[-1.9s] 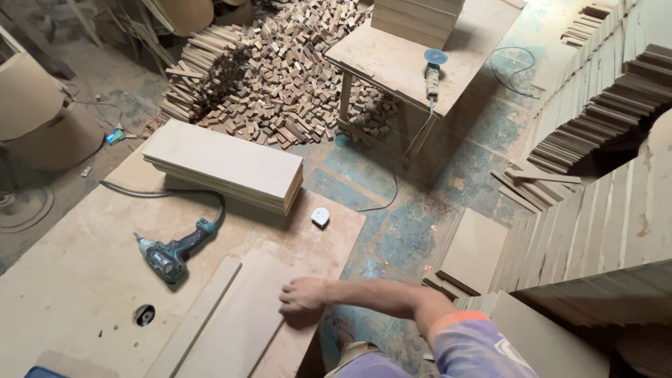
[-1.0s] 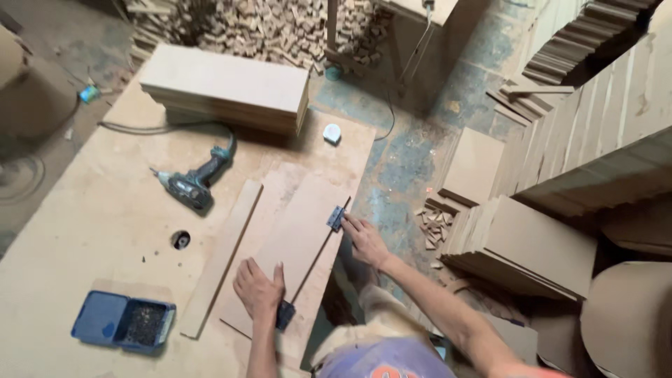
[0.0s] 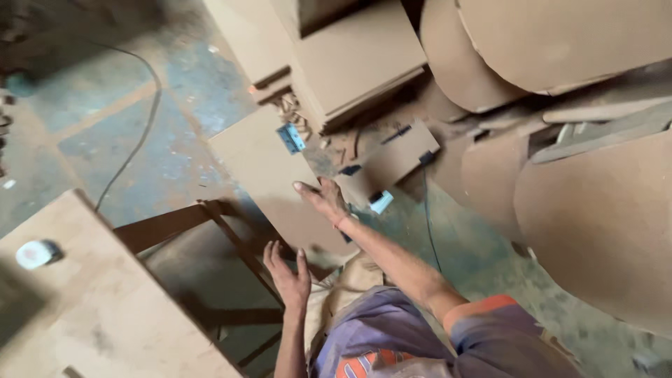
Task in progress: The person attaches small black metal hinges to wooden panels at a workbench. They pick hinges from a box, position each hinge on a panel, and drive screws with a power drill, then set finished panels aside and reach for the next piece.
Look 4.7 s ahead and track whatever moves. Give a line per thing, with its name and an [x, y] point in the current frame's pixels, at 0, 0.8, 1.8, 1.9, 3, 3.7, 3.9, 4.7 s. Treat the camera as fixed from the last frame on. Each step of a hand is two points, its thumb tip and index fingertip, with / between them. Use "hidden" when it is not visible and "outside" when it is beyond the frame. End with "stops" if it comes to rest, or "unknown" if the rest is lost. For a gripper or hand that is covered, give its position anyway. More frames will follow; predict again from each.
wooden panel with two black hinges: [281, 189] [389, 153] [387, 144] [386, 142] [373, 156] hidden hidden hidden
long wooden panel: outside outside outside outside outside outside outside [29, 305]
left hand: [299, 250]/[276, 241] [350, 190]/[339, 182] [363, 164]/[354, 165] [362, 164]/[353, 165] [335, 190]/[330, 195] [230, 360]/[224, 362] [234, 377]/outside [188, 354]/[182, 361]
right hand: [293, 184]/[304, 184] [396, 145]/[395, 159] [376, 154]/[374, 144] [379, 144]/[377, 136] [386, 138]/[394, 124] [37, 349]/outside outside [63, 296]/outside

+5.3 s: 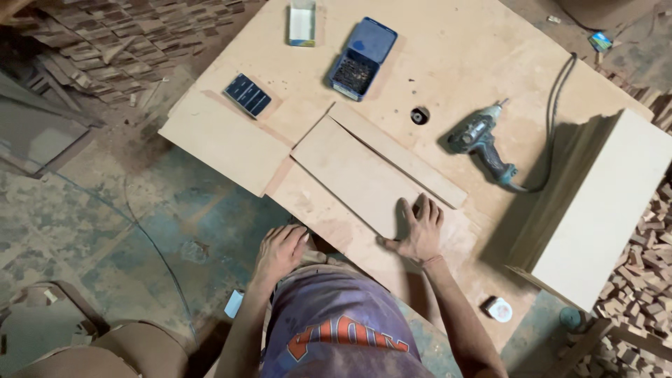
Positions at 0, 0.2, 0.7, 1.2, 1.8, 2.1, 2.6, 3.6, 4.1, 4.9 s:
short thick wooden board: [226, 143] [226, 143] [214, 137] [213, 181] [354, 255] [356, 254] [359, 247] [368, 251] [368, 249] [360, 247]
small black metal hinge: hidden hidden hidden hidden hidden hidden hidden hidden [258, 101] [400, 243]
left hand: [303, 236]/[301, 228] [277, 215]/[273, 208] [196, 105]/[172, 93] [185, 180]/[167, 169] [318, 230]/[311, 206] [317, 228]/[309, 206] [327, 222]/[324, 212] [258, 108]/[250, 97] [263, 105]/[258, 99] [389, 248]/[399, 241]
right hand: [380, 241]/[404, 199] [380, 228]/[404, 193] [303, 213]/[321, 190] [230, 236]/[251, 212] [365, 294]/[373, 293] [363, 290]/[379, 283] [368, 285]/[386, 277] [387, 274]/[402, 272] [387, 273]/[406, 274] [396, 250]/[406, 239]

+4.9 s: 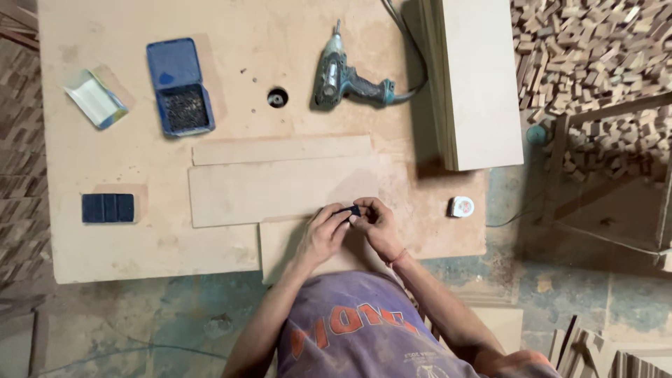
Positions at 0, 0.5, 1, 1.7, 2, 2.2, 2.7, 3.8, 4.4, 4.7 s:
left hand: [344, 224]/[346, 212] [341, 229]/[340, 218] [343, 231]/[349, 219] [353, 238]/[349, 222] [353, 238]/[348, 222] [353, 238]/[348, 222] [353, 237]/[349, 222] [361, 233]/[353, 218] [356, 228]/[349, 212] [356, 224]/[345, 212]
right hand: [353, 218]/[354, 202] [380, 214]/[384, 203] [375, 222]/[376, 214] [376, 222]/[377, 214] [376, 222]/[377, 213] [376, 222]/[377, 214] [375, 223]/[376, 215] [185, 107]/[191, 109] [184, 99]/[185, 93] [174, 85]/[182, 80]

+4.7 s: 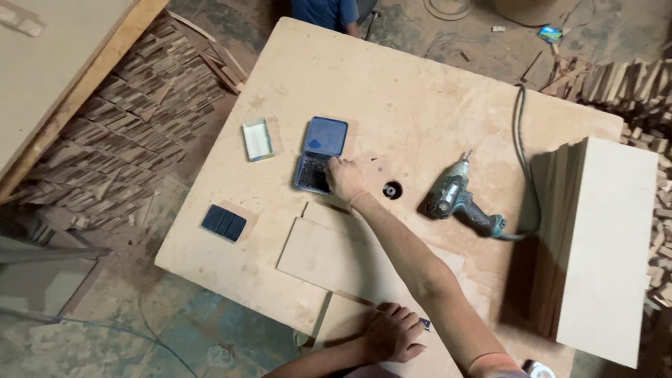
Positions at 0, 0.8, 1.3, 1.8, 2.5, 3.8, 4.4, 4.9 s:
small black metal hinge: [422, 323] [421, 327] [421, 328] [423, 328] [420, 334] [420, 340] stops
teal corded power drill: [455, 197] [455, 197] [455, 197] [455, 197] [451, 227] outside stops
left hand: [422, 350]/[415, 332] [419, 354]/[419, 331] [420, 356]/[420, 333] [425, 353]/[421, 332] [419, 361]/[418, 339] [411, 364]/[422, 345] [414, 368]/[422, 347] [414, 362]/[422, 347]
right hand: [322, 163]/[329, 162] [471, 140]/[473, 148] [467, 143]/[469, 150] [465, 161]/[483, 158] [451, 245]/[470, 221] outside outside outside

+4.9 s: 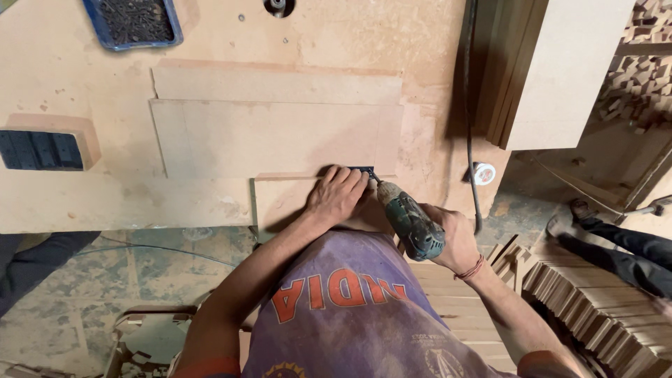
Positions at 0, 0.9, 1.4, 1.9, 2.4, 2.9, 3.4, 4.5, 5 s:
teal corded power drill: [410, 220] [402, 217] [404, 217] [403, 216] [401, 209] [423, 195] [437, 205] [406, 202] [400, 215]
left hand: [359, 190]/[365, 174] [371, 196]/[367, 183] [371, 196]/[367, 188] [372, 194]/[366, 188] [373, 191]/[362, 183] [318, 139]/[317, 127] outside [266, 78]/[274, 88] [343, 137]/[342, 147]
right hand: [408, 238]/[414, 212] [411, 232]/[419, 199] [416, 229]/[418, 198] [415, 228]/[420, 200] [402, 224]/[415, 199] [431, 213]/[429, 182] [437, 218]/[440, 196] [404, 221]/[402, 193] [397, 237]/[398, 204]

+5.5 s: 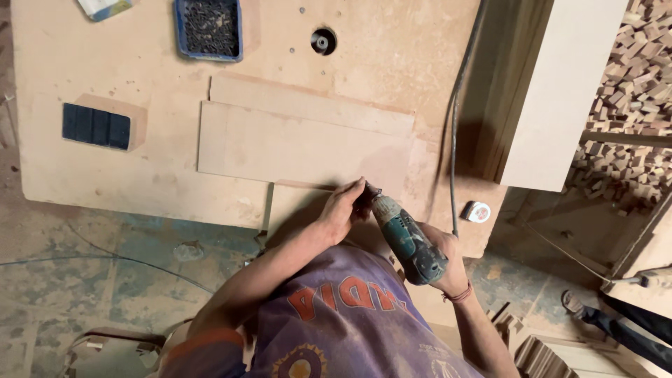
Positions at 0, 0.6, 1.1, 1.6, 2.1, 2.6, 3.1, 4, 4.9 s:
teal corded power drill: [407, 239] [410, 245] [409, 241] [408, 241] [408, 240] [408, 236] [405, 238] [400, 232] [433, 223]
left hand: [360, 181]/[370, 193] [353, 215]/[361, 195] [352, 210]/[361, 196] [353, 208]/[361, 196] [353, 208]/[361, 198] [356, 213]/[361, 202] [358, 214]/[360, 208] [356, 211]/[360, 202] [325, 163]/[331, 162]
right hand: [403, 255]/[409, 228] [412, 255]/[414, 232] [410, 252]/[412, 230] [410, 252]/[411, 230] [408, 251]/[413, 232] [419, 249]/[424, 219] [416, 253]/[428, 224] [407, 247]/[414, 216] [426, 239]/[428, 217]

